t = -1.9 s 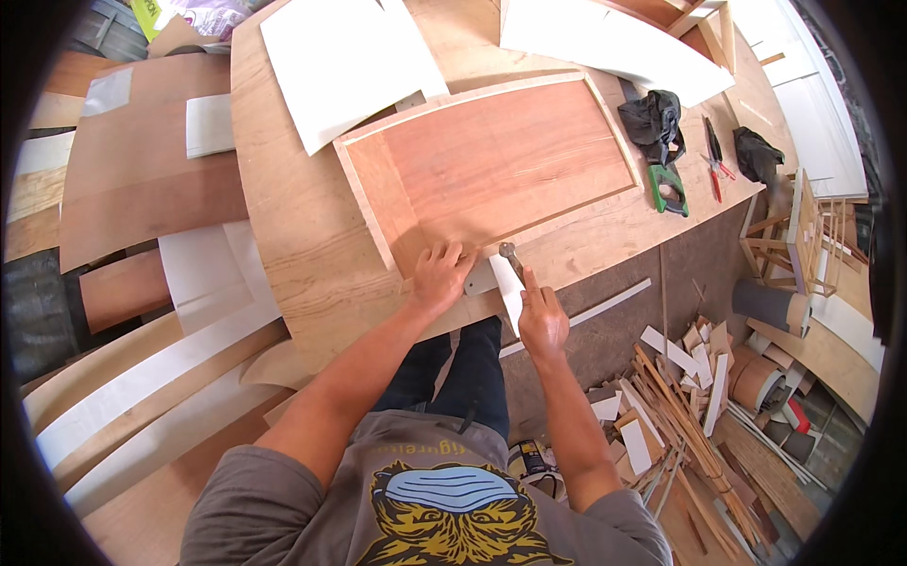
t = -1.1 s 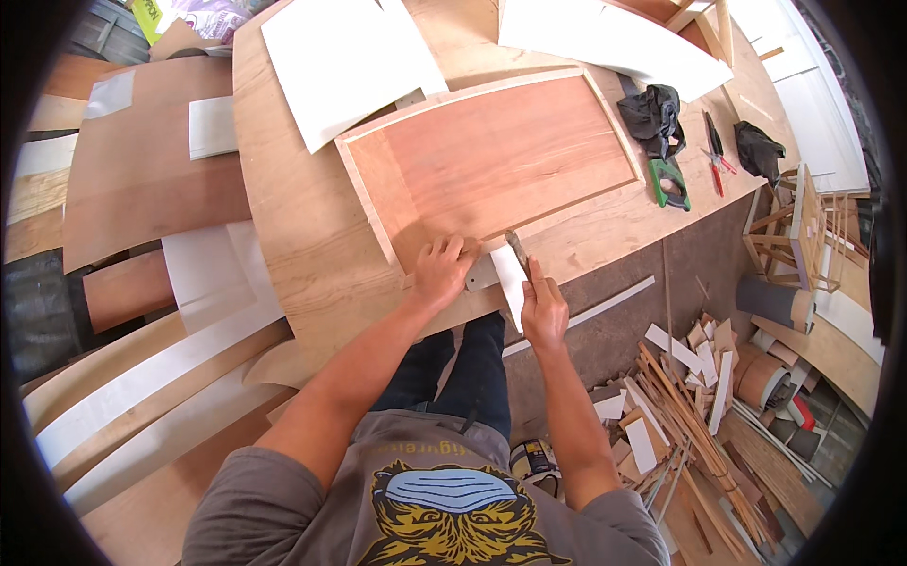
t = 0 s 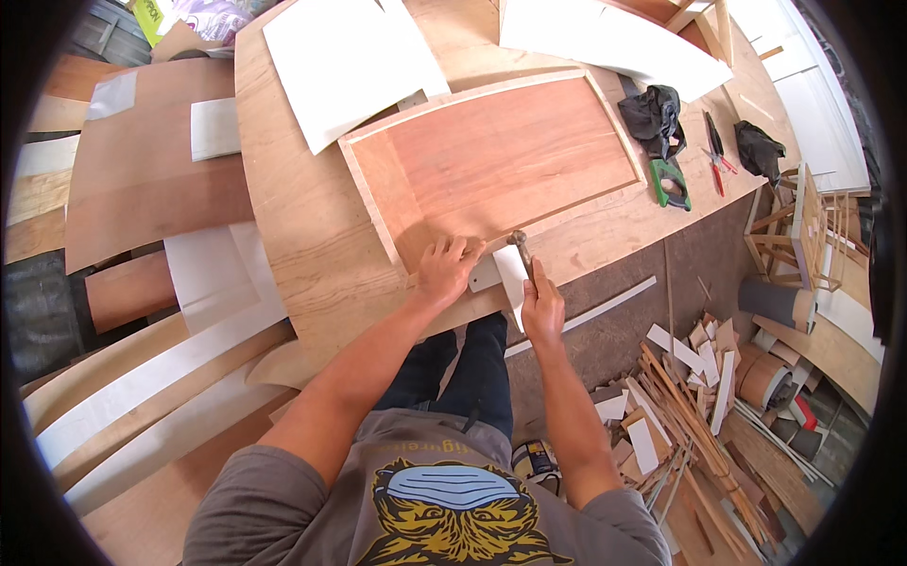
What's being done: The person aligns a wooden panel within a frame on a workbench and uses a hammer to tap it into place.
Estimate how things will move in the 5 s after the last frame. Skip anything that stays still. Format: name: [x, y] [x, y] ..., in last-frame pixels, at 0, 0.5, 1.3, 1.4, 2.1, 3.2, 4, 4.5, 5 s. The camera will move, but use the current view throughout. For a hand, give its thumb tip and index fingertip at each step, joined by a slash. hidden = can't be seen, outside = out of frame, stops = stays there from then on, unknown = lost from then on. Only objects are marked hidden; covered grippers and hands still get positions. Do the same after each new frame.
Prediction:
framed plywood panel: [492, 167] [492, 167] [498, 166] [497, 166] [480, 193] [454, 170] [462, 189] [479, 219] [476, 202]
hammer with wooden handle: [527, 262] [533, 261] [601, 243] [607, 242] [618, 163] [625, 129] [631, 93] [620, 130] [608, 144]
left hand: [466, 264]/[482, 246] [467, 264]/[482, 246] [388, 233]/[380, 236] [387, 235]/[379, 238] [338, 241]/[347, 244] [277, 277]/[276, 258] [281, 288]/[301, 269] [330, 280]/[334, 276] [346, 236]/[340, 242]
right hand: [528, 282]/[536, 256] [530, 282]/[538, 259] [588, 246]/[592, 252] [592, 242]/[596, 249] [602, 175]/[609, 181] [610, 114]/[601, 125] [612, 102]/[599, 107] [609, 149]/[597, 135] [595, 155]/[588, 145]

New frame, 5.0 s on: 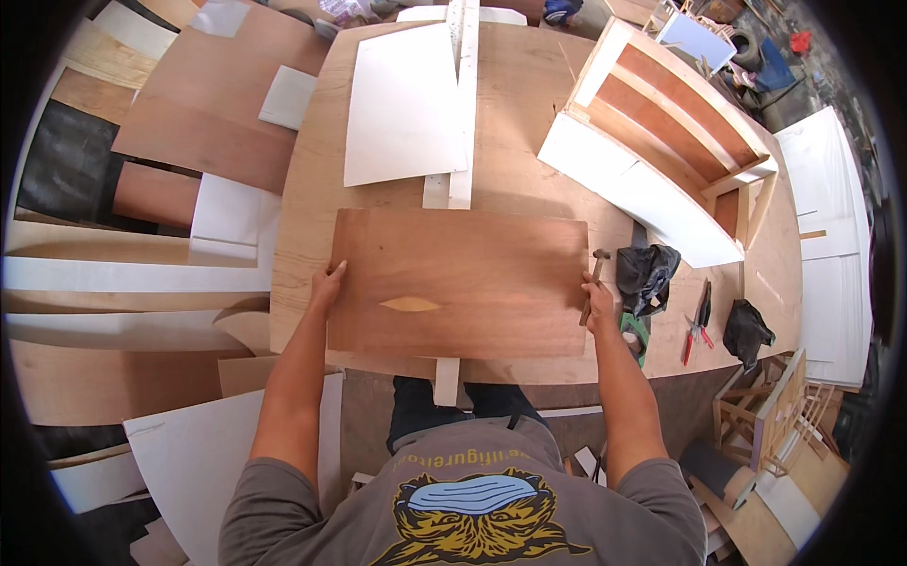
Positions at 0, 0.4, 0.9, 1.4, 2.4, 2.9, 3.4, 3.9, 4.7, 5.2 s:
framed plywood panel: [458, 283] [463, 269] [466, 272] [463, 261] [463, 249] [477, 247] stops
hammer with wooden handle: [592, 282] [598, 267] [594, 292] [607, 299] stops
left hand: [344, 261]/[339, 262] [349, 245]/[333, 238] [403, 334]/[400, 347] [382, 306]/[388, 316] [404, 301]/[402, 319] [485, 314]/[490, 292] [493, 327]/[503, 306] [489, 330]/[503, 310] [495, 340]/[513, 313] [497, 339]/[516, 310]
right hand: [582, 285]/[582, 273] [586, 274]/[590, 269] [581, 302]/[599, 295] [617, 309]/[620, 304] [626, 276]/[628, 274] [631, 279]/[632, 281] [635, 279]/[638, 278] [635, 278]/[634, 280] [564, 330]/[565, 328] [544, 321]/[546, 321]

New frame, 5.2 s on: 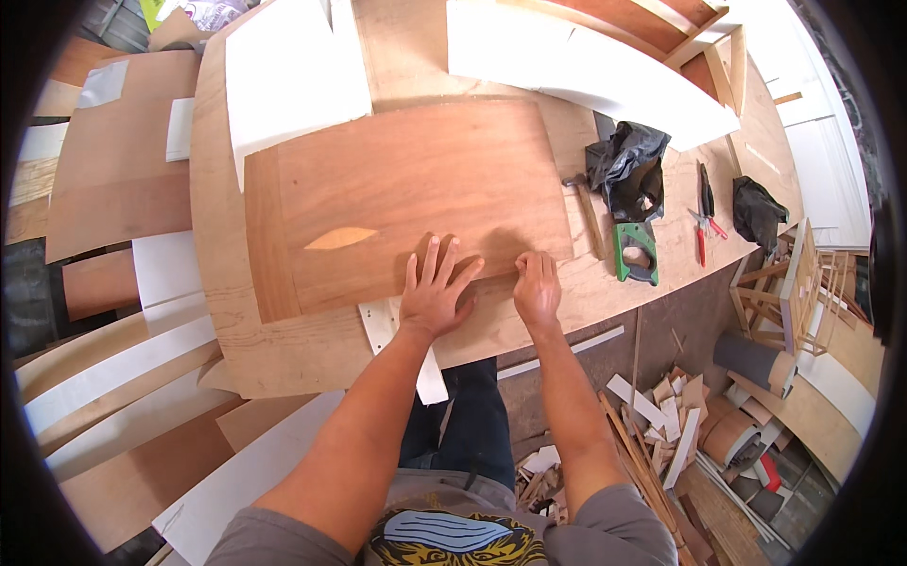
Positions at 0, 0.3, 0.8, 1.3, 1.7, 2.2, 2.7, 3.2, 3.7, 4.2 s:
hammer with wooden handle: [590, 215] [590, 215] [590, 215] [590, 215] [590, 215] [590, 215] [593, 202] [546, 295] [537, 292] [539, 292]
right hand: [520, 263]/[522, 262] [523, 262]/[524, 262] [520, 264]/[522, 263] [521, 259]/[523, 260] [516, 259]/[519, 262] [537, 254]/[544, 238] [592, 216]/[602, 213] [536, 312]/[542, 301] [532, 308]/[543, 289] [533, 308]/[545, 286]

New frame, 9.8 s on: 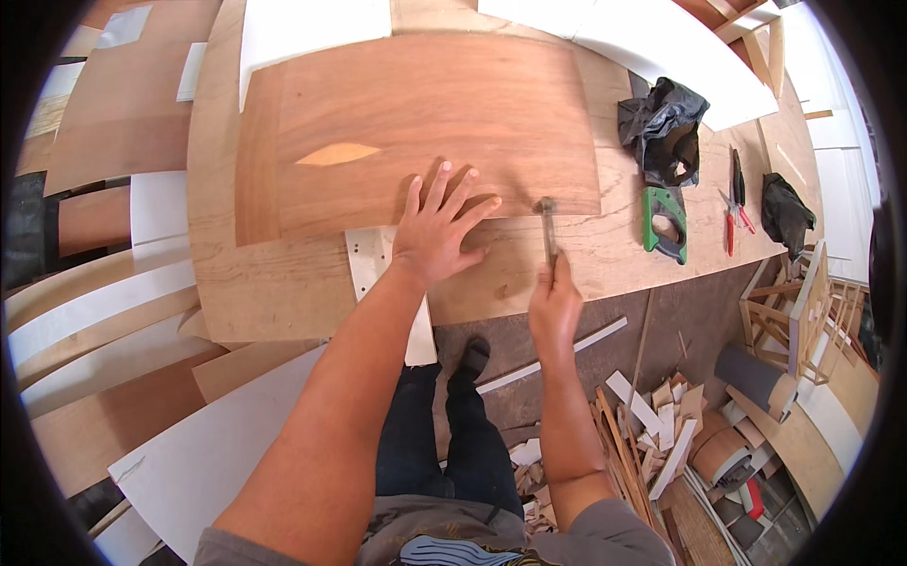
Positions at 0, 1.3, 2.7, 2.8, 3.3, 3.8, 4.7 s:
framed plywood panel: [417, 132] [417, 132] [417, 132] [417, 132] [417, 132] [388, 152] [325, 182]
hammer with wooden handle: [551, 246] [570, 255] [561, 248] [568, 252] [594, 256] [606, 204] [543, 236]
left hand: [482, 251]/[496, 200] [482, 252]/[495, 201] [483, 251]/[496, 200] [481, 244]/[494, 200] [378, 168]/[335, 135] [255, 203]/[234, 218] [415, 188]/[394, 154]
right hand: [549, 264]/[565, 246] [558, 267]/[575, 247] [553, 265]/[564, 247] [557, 268]/[568, 250] [576, 259]/[589, 257] [585, 209]/[589, 211] [514, 254]/[530, 245]

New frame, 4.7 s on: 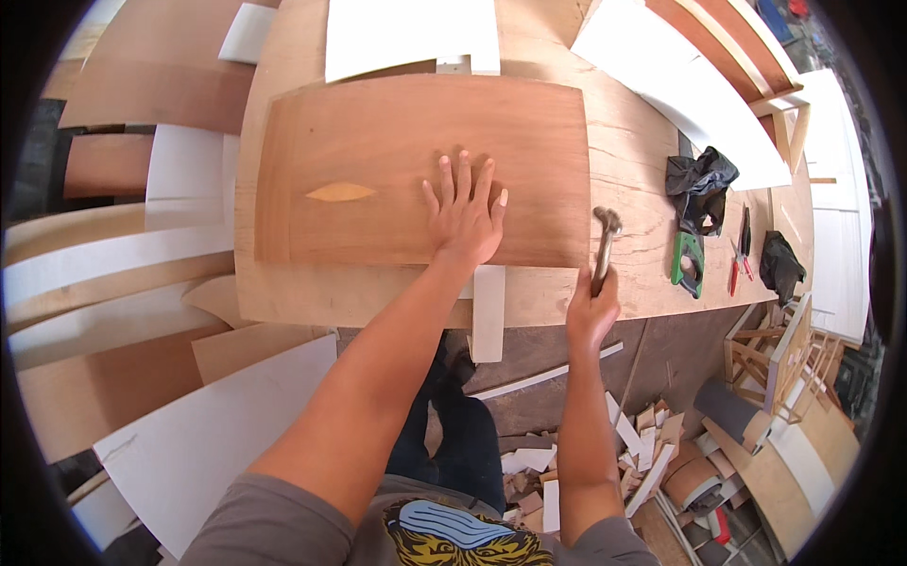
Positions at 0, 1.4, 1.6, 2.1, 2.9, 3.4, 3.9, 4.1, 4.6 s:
hammer with wooden handle: [602, 259] [547, 288] [545, 293] [546, 287] [543, 282] [619, 248] stops
open black plastic bag: [700, 188] [700, 188] [700, 188] [700, 188] [700, 188] [700, 188] [700, 188] [685, 180] [640, 165]
right hand: [580, 271]/[591, 265] [543, 308]/[556, 286] [540, 313]/[555, 290] [542, 308]/[554, 283] [537, 306]/[553, 280] [609, 264]/[626, 249] [672, 197]/[698, 195] [647, 180]/[651, 172] [635, 162]/[637, 165]

